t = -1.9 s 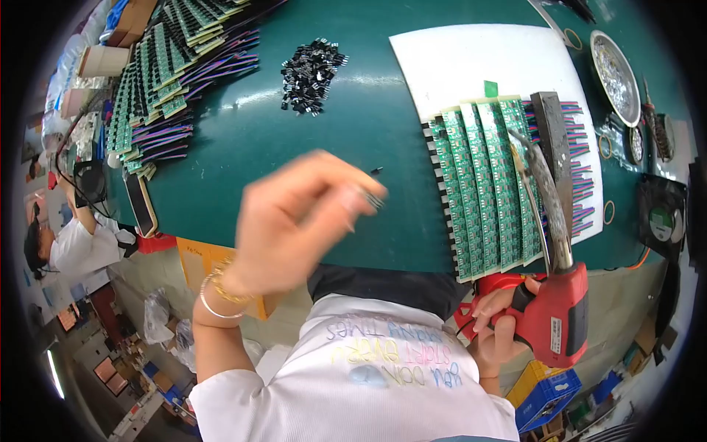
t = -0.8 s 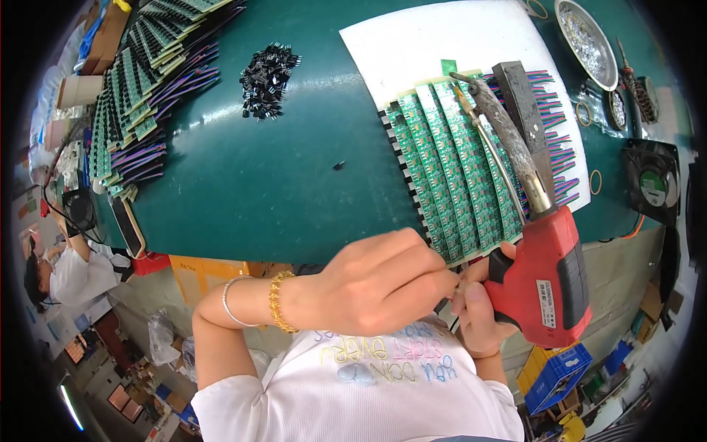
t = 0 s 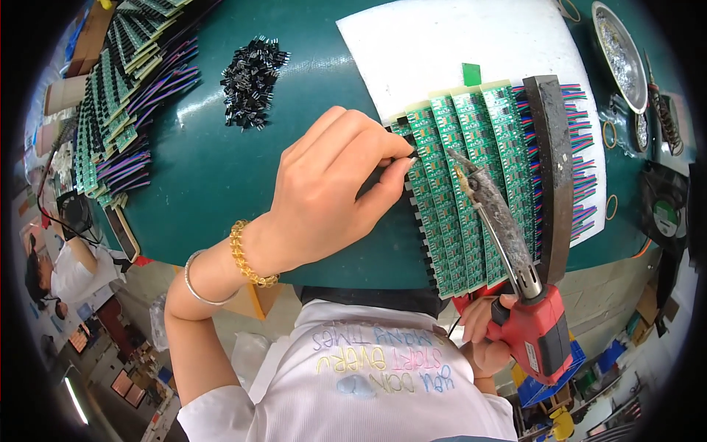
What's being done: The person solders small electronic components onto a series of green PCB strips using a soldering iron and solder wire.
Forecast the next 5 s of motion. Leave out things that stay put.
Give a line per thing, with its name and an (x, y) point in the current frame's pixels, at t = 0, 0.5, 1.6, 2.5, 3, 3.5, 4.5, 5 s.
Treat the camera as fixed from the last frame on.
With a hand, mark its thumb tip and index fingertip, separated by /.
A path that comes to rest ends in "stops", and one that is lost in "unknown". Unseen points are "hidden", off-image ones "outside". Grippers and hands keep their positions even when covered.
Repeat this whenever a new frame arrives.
red soldering gun: (535, 303) (523, 294) (525, 300) (528, 296) (525, 299) (527, 302) (539, 303) (550, 308)
right hand: (492, 365)/(493, 297) (475, 332)/(481, 320) (474, 333)/(475, 325) (484, 350)/(494, 281) (489, 355)/(494, 287) (484, 354)/(496, 288) (504, 359)/(509, 287) (504, 370)/(516, 287)

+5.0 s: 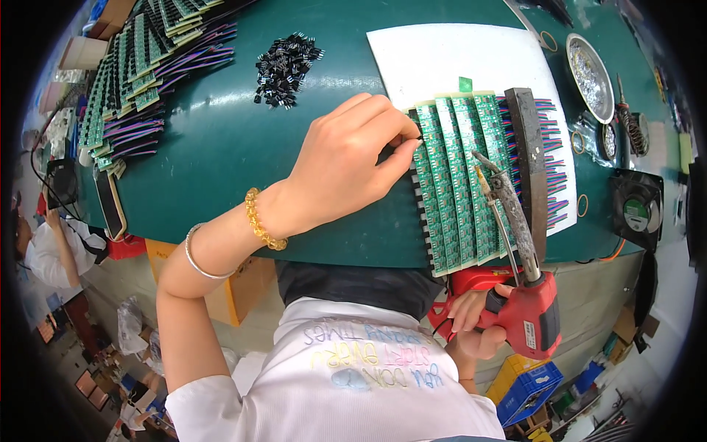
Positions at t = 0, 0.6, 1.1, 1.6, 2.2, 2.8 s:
red soldering gun: (534, 290) (543, 295) (538, 290) (534, 275) (532, 272) (532, 288)
small black component: hidden (349, 163) (353, 167) (457, 295) (457, 298) (427, 155)
left hand: (404, 141)/(404, 136) (346, 105)/(347, 98) (337, 171)/(343, 163) (418, 315)/(443, 295) (427, 322)/(457, 296) (401, 159)/(410, 151)
right hand: (497, 352)/(500, 275) (508, 354)/(514, 279) (503, 352)/(509, 277) (469, 320)/(492, 276) (450, 306)/(492, 272) (484, 321)/(491, 282)

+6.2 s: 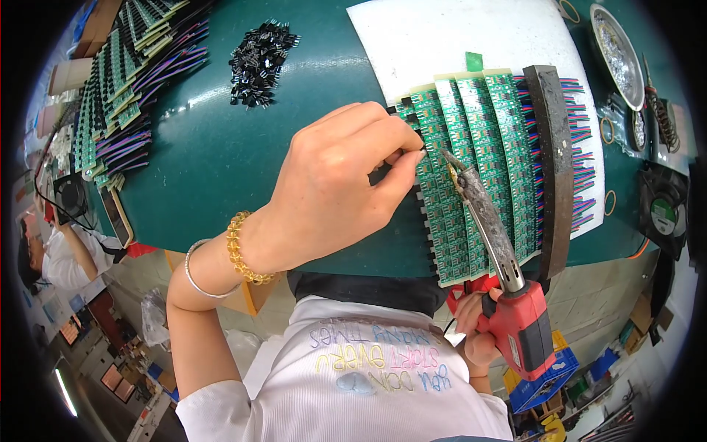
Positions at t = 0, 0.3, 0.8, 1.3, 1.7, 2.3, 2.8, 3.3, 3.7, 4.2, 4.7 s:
red soldering gun: (517, 299) (517, 300) (604, 311) (672, 198) (630, 282) (614, 302) (613, 317) (600, 316) (578, 300) (566, 262) (557, 269)
small black component: hidden hidden hidden hidden hidden hidden (240, 101) (276, 98) (368, 189) (469, 300) (458, 259)
right hand: (467, 329)/(465, 321) (465, 333)/(467, 325) (558, 352)/(585, 282) (654, 206)/(652, 189) (587, 318)/(608, 265) (568, 346)/(590, 281) (564, 362)/(586, 295) (554, 364)/(576, 296) (503, 335)/(542, 286) (458, 312)/(500, 273) (467, 303)/(510, 263)

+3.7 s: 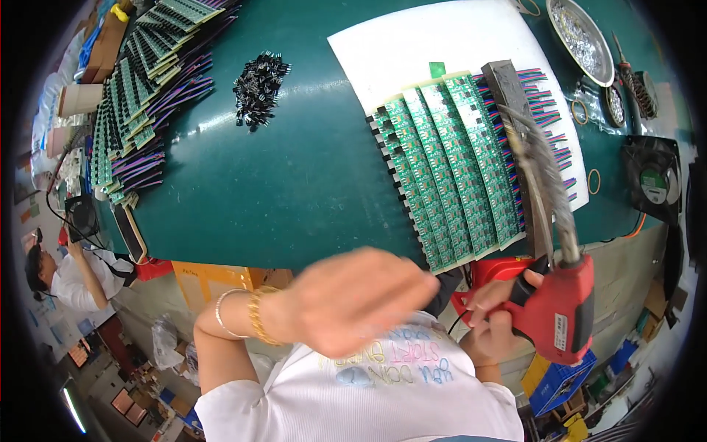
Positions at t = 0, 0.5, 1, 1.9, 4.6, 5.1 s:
red soldering gun: (568, 274) (554, 243) (545, 249) (515, 284) (521, 293) (510, 283)
small black component: (356, 191) (461, 287) (444, 248) (402, 165) hidden (402, 165)
left hand: (389, 308)/(414, 278) (434, 312)/(458, 288) (415, 271)/(437, 265) (381, 169)/(387, 160) unknown
right hand: (496, 316)/(530, 266) (454, 303)/(491, 262) (461, 293)/(497, 250) (491, 338)/(473, 313) (478, 334)/(472, 317) (479, 323)/(463, 307)

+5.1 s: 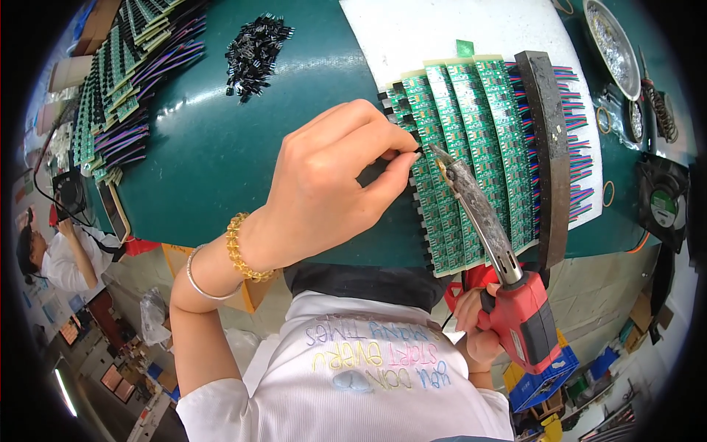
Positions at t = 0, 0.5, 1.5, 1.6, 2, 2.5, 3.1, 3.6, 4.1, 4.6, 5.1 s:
red soldering gun: (516, 291) (523, 296) (554, 284) (553, 278) (534, 282) (536, 281) (547, 271) (551, 293) (550, 307) (549, 306) (518, 307)
small black component: hidden hidden hidden (252, 98) (239, 94) (323, 149) (462, 301) (426, 165) stops
left hand: (399, 152)/(406, 144) (401, 152)/(408, 144) (291, 115)/(282, 106) (251, 110)/(241, 106) (239, 103)/(231, 106) (311, 154)/(314, 142) (433, 319)/(456, 305) (405, 171)/(412, 160) stops
right hand: (480, 330)/(463, 309) (497, 360)/(498, 281) (519, 353)/(525, 269) (519, 349)/(520, 265) (495, 345)/(499, 266) (491, 337)/(503, 269) (452, 301)/(499, 267) (501, 302)/(478, 301) (490, 354)/(512, 291) (490, 358)/(515, 291) (497, 368)/(490, 298)

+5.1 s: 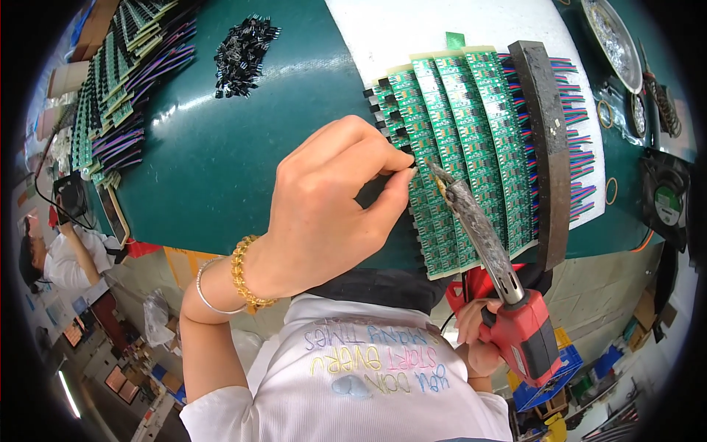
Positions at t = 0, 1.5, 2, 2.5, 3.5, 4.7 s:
red soldering gun: (518, 309) (522, 313) (515, 309) (528, 312) (554, 293) (552, 300)
small black component: hidden hidden hidden hidden (238, 78) (230, 104)
right hand: (496, 373)/(490, 300) (473, 356)/(474, 352) (470, 355)/(473, 353) (477, 341)/(472, 337) (507, 353)/(522, 275) (509, 357)/(523, 278)

